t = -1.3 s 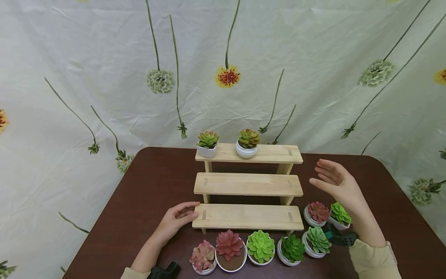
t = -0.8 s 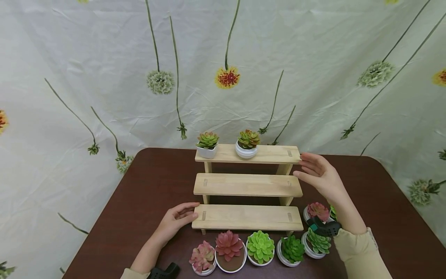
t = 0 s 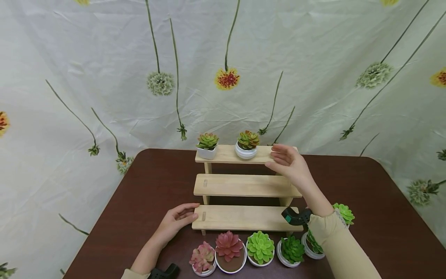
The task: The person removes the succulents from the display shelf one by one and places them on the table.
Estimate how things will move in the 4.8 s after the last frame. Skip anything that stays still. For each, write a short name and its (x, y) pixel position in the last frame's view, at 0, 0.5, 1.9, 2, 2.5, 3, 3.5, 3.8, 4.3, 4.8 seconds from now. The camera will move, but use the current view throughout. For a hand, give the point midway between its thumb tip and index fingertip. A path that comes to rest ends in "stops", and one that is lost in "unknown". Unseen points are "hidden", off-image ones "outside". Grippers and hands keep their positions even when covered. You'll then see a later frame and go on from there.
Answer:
red-green succulent in round white pot: (247, 145) (247, 145) (253, 151) (255, 151) (264, 158) (278, 168) (295, 179) (305, 183) (318, 194) (328, 205)
right hand: (261, 153) (248, 149) (245, 154) (247, 155) (256, 162) (269, 170) (286, 181) (295, 185) (307, 194) (317, 206)

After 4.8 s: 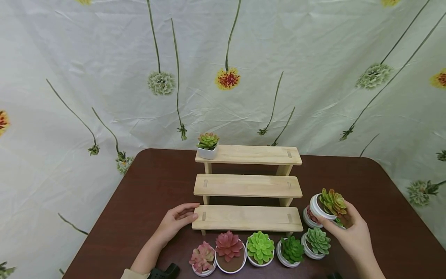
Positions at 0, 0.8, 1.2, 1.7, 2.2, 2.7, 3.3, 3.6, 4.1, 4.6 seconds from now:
red-green succulent in round white pot: (328, 205) (347, 222) (348, 230) (347, 237) (345, 240) stops
right hand: (317, 206) (334, 222) (337, 231) (337, 238) (334, 240) (333, 242) (335, 235) (334, 229) (331, 208) (309, 188)

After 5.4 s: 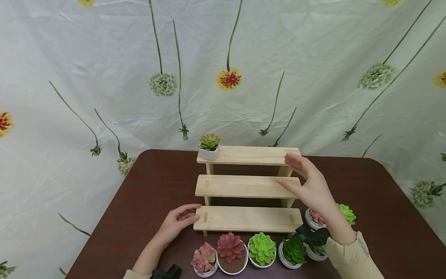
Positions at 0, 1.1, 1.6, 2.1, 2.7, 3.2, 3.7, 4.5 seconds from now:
green succulent in square white pot: (209, 146) (209, 146) (209, 146) (209, 146) (211, 148) (226, 153) (244, 161) (274, 181)
right hand: (273, 167) (223, 153) (212, 148) (206, 145) (207, 146) (222, 150) (240, 158) (270, 180)

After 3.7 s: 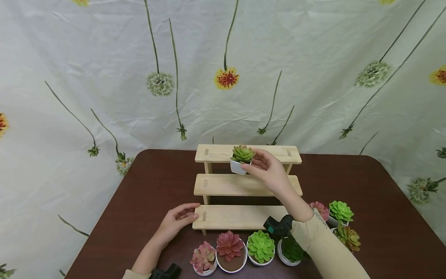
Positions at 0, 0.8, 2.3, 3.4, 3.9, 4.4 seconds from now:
green succulent in square white pot: (242, 160) (273, 180) (320, 230) (340, 248) (351, 258) (340, 264)
right hand: (238, 157) (269, 179) (315, 227) unknown

